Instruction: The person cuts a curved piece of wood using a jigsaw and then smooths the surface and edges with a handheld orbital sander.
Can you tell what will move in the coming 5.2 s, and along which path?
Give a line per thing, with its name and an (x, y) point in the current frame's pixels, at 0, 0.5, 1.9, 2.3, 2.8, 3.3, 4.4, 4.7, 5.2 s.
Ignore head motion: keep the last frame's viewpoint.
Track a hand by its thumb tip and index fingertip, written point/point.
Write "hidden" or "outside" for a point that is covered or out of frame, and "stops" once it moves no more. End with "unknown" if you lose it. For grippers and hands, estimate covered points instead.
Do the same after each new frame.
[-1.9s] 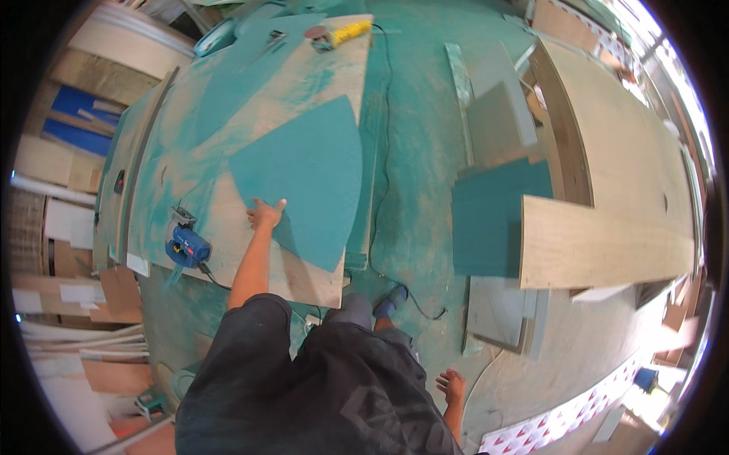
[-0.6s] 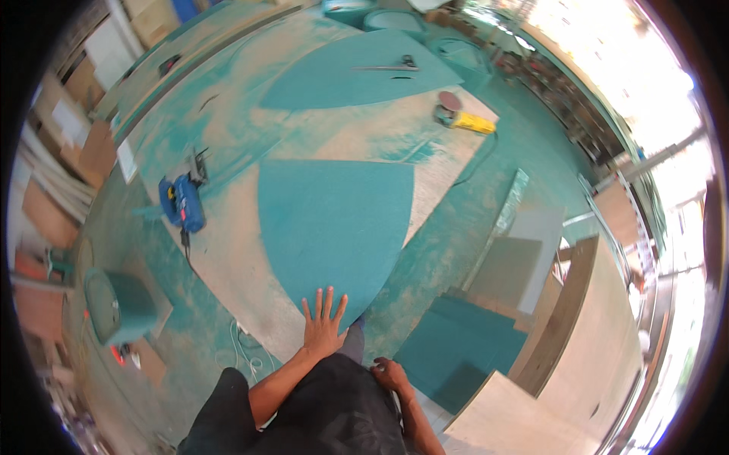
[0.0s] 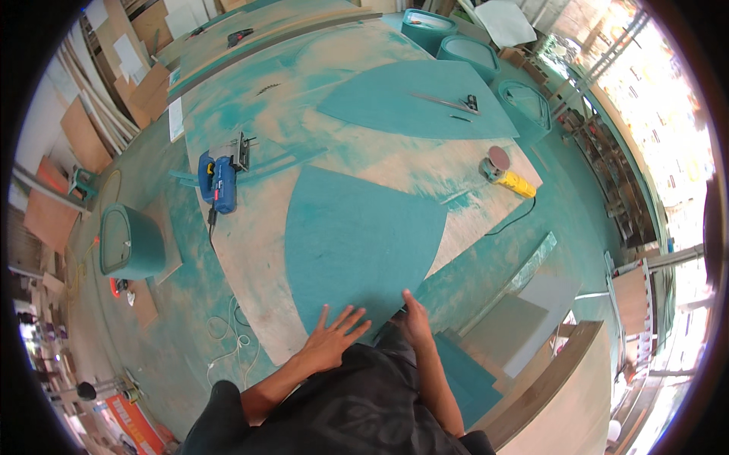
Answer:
small teal triangular panel: (355, 248) (361, 245) (326, 63) stops
large teal pointed-arch panel: (416, 100) (416, 100) (416, 100) (427, 100) (429, 126) (413, 133) (423, 132) stops
metal combination square: (456, 104) (456, 104) (456, 104) (456, 104) (456, 104) (456, 104) (422, 120) (344, 92) (338, 94)
left hand: (334, 349)/(363, 321) (352, 345)/(309, 304) (310, 80)/(296, 94) (325, 120)/(299, 117) (331, 156)/(304, 159) (466, 159)/(459, 132) (414, 140)/(408, 137) (340, 104)/(332, 102) (338, 134)/(321, 131)
right hand: (406, 295)/(394, 296) (417, 282)/(412, 281) (486, 128)/(487, 121) (495, 129)/(507, 127) (499, 141)/(511, 135) (496, 148)/(514, 140) unknown

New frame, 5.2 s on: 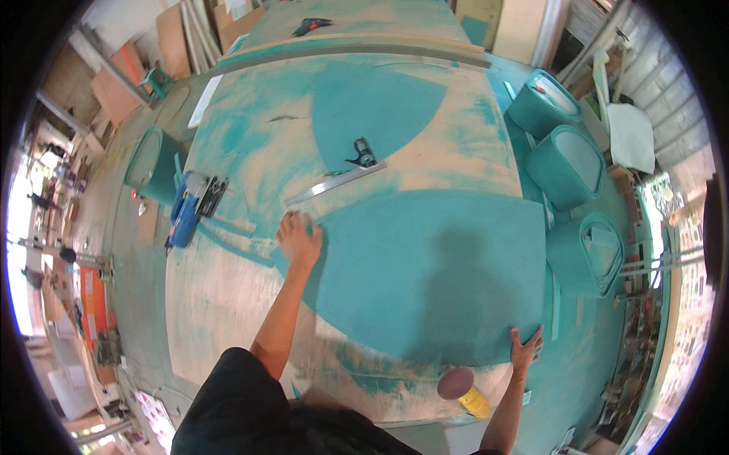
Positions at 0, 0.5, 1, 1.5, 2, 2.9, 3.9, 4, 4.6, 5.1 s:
large teal pointed-arch panel: (427, 273) (418, 275) (434, 259) (414, 276) stops
curved teal offcut strips: (228, 240) (228, 240) (228, 240) (228, 240) (228, 240) (211, 280) (272, 425) (289, 440) hidden hidden
left hand: (321, 225)/(304, 211) (338, 247)/(319, 240) (251, 235)/(232, 239) (259, 227)/(241, 228) (207, 227)/(182, 210) (200, 219)/(186, 199) (245, 397)/(253, 402) (257, 417)/(265, 422) (294, 325)/(298, 325) (307, 424)/(305, 419)
right hand: (513, 330)/(544, 328) (548, 304)/(564, 306) (567, 287)/(572, 289) (544, 301)/(553, 299) (270, 290)/(281, 261) (249, 346)/(249, 337) (342, 449)/(341, 441) (357, 448)/(356, 439) outside (370, 448)/(380, 440)

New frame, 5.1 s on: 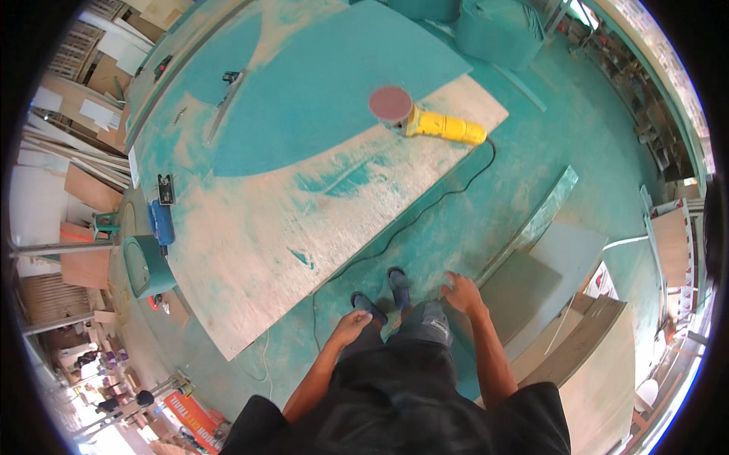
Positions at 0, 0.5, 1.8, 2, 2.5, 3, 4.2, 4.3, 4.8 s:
large teal pointed-arch panel: (325, 91) (325, 91) (325, 91) (325, 91) (325, 91) (325, 91) (325, 91) (326, 85) (371, 107)
yellow disc sander: (431, 122) (429, 123) outside outside (298, 6) (298, 17) (300, 9) stops
left hand: (366, 313)/(365, 314) (281, 275)/(290, 276) (314, 154)/(288, 174) (313, 149)/(289, 170) (316, 143)/(294, 166) (315, 146)/(292, 169) (310, 159)/(290, 172) (309, 189)/(295, 202) (400, 170)/(407, 180)
right hand: (442, 288)/(446, 274) (435, 143)/(438, 108) outside outside (315, 10)/(304, 4) (315, 20)/(306, 13) (403, 31)/(417, 27) (412, 33)/(425, 28) (458, 55)/(465, 55)

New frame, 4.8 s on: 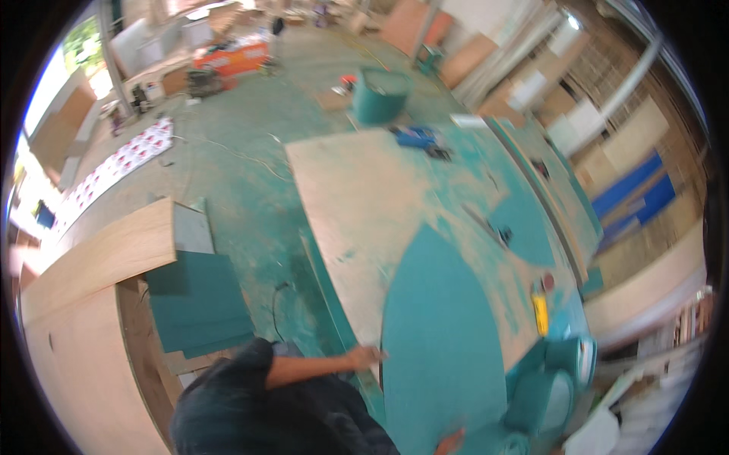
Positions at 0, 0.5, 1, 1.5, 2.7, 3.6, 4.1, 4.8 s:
large teal pointed-arch panel: (442, 347) (381, 309) (345, 242) (345, 202) (352, 183) (351, 176) (353, 191) (353, 191)
blue jigsaw: (419, 140) (419, 140) (419, 140) (419, 140) (419, 140) (419, 140) (425, 165) (378, 120)
left hand: (387, 354)/(376, 357) (342, 318)/(336, 324) (301, 245)/(294, 252) (303, 221)/(293, 231) (307, 209)/(292, 217) (323, 149)/(318, 148) (322, 119)/(320, 119) (381, 117)/(380, 118)
right hand: (465, 422)/(464, 428) (422, 396)/(430, 405) (387, 314)/(413, 317) (396, 288)/(422, 294) (331, 238)/(379, 241) (379, 142)/(384, 152) (424, 148)/(425, 161) (371, 110)/(375, 115)

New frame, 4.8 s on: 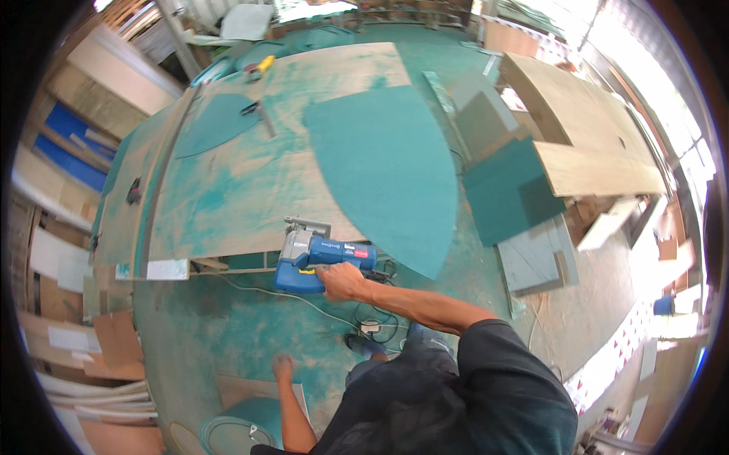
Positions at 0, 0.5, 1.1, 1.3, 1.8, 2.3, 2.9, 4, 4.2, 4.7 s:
large teal pointed-arch panel: (387, 171) (387, 171) (414, 148) (418, 150) (416, 137) (418, 139) (421, 146) stops
blue jigsaw: (319, 256) (522, 300) (536, 309) (542, 277) (502, 259) (479, 239) (473, 237) stops
left hand: (281, 357)/(282, 360) (381, 221)/(348, 219) (414, 198)/(378, 194) (421, 198)/(394, 187) (450, 197)/(443, 178) (449, 199)/(441, 179) (451, 203)/(443, 179) stops
right hand: (320, 291)/(318, 277) (511, 334)/(515, 329) (527, 324)/(527, 328) (532, 301)/(532, 301) (496, 272)/(499, 277) (472, 253)/(473, 263) (463, 257)/(465, 262) stops

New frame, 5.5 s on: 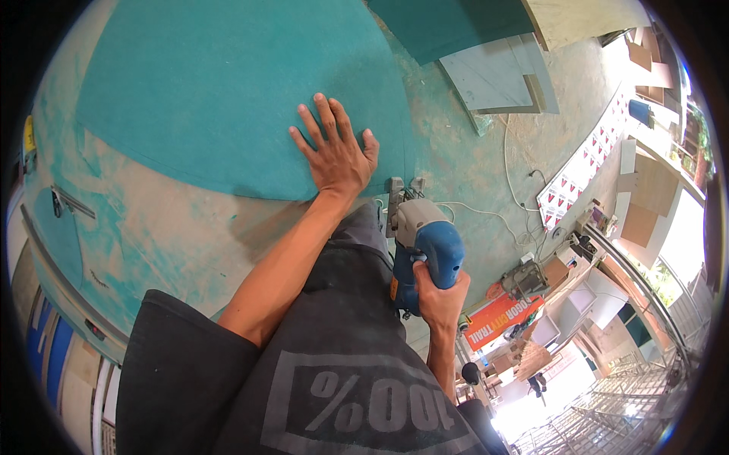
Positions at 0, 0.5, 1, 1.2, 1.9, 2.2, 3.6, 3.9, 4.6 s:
blue jigsaw: (425, 241) (427, 242) (426, 242) (425, 243) (424, 243) (424, 240) (430, 229) stops
left hand: (364, 134)/(331, 100) (365, 133)/(331, 100) (366, 132)/(332, 99) (367, 132)/(333, 99) (365, 133)/(331, 99) (366, 134)/(332, 99) (367, 135)/(334, 99) (368, 136)/(335, 100) outside
right hand: (419, 265)/(421, 268) (420, 267)/(422, 266) (418, 268)/(421, 268) (418, 268)/(421, 266) (417, 267)/(420, 270) (419, 265)/(421, 269) (424, 258)/(426, 261) (424, 251)/(428, 259) (428, 253)/(430, 262)

